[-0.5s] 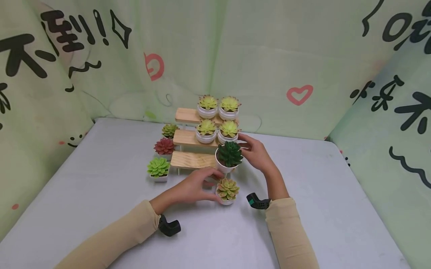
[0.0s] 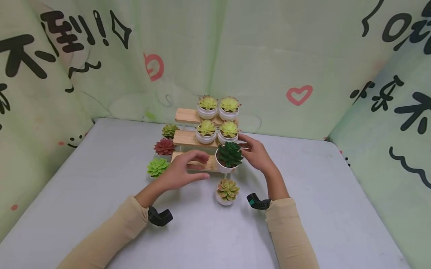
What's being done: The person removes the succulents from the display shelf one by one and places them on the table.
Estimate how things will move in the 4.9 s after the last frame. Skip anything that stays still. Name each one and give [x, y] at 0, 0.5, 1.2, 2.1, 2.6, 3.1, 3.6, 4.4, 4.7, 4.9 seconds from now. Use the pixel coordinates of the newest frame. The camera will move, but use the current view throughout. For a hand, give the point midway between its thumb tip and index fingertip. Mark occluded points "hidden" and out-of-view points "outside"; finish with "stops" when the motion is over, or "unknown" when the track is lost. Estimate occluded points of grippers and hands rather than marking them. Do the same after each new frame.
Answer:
yellow-green succulent in white pot: [207, 132] [207, 132] [207, 132] [206, 131] [206, 131] [204, 133] [199, 138] [195, 151] [196, 157] [197, 162]
left hand: [215, 166] [206, 153] [202, 140] [211, 131] [212, 129] [210, 130] [205, 136] [200, 150] [201, 155] [202, 158]

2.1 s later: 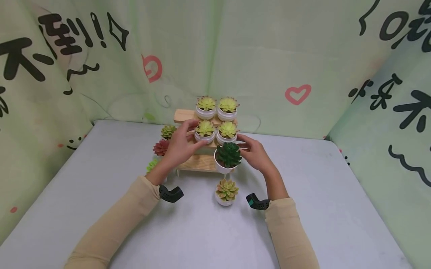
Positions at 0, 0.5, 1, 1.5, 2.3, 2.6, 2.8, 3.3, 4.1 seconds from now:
yellow-green succulent in white pot: [205, 132] [205, 132] [203, 133] [198, 138] [194, 152] [195, 157] [196, 162] [199, 176] [203, 190]
left hand: [210, 131] [210, 130] [209, 131] [203, 136] [199, 150] [200, 155] [201, 159] [203, 172] [208, 188]

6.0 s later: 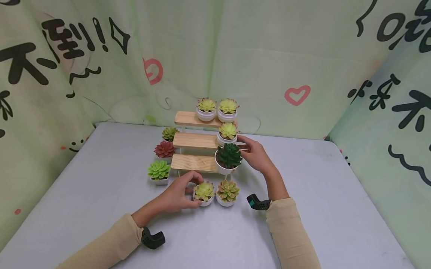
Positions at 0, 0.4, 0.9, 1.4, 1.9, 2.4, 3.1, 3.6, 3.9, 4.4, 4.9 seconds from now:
left hand: [209, 191] [209, 191] [211, 185] [208, 169] [206, 153] [204, 142] [203, 136] [202, 132] [202, 130] [203, 125] [204, 121]

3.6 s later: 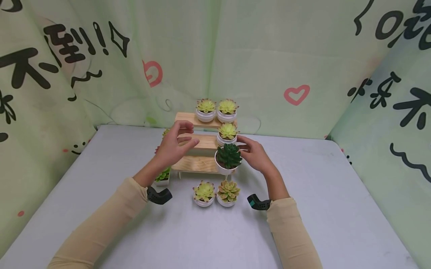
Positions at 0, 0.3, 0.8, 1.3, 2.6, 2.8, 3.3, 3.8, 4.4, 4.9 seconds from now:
yellow-green succulent in white pot: [205, 110] [205, 110] [205, 110] [205, 110] [206, 110] [206, 110] [204, 110] [201, 113] [197, 123] [190, 135]
left hand: [202, 132] [202, 131] [203, 126] [203, 122] [210, 109] [211, 108] [210, 108] [208, 112] [203, 121] [197, 133]

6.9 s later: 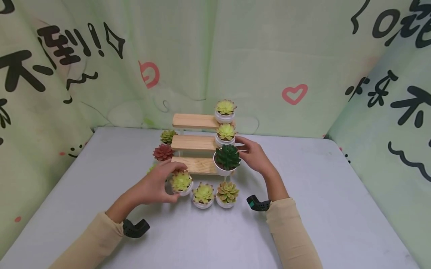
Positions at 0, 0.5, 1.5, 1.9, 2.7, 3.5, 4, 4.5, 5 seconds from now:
left hand: [189, 179] [189, 189] [196, 173] [197, 155] [212, 124] [191, 117] stops

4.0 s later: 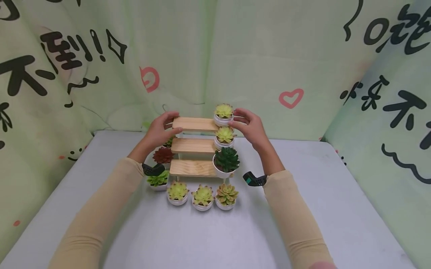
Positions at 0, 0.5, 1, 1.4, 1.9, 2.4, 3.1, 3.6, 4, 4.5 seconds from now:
yellow-green succulent in white pot: [224, 114] [224, 114] [229, 114] [240, 117] [251, 127] [257, 143] [251, 165] [246, 169] [244, 162] [242, 151]
right hand: [237, 116] [229, 116] [234, 114] [244, 118] [256, 128] [262, 144] [256, 165] [252, 169] [249, 162] [249, 151]

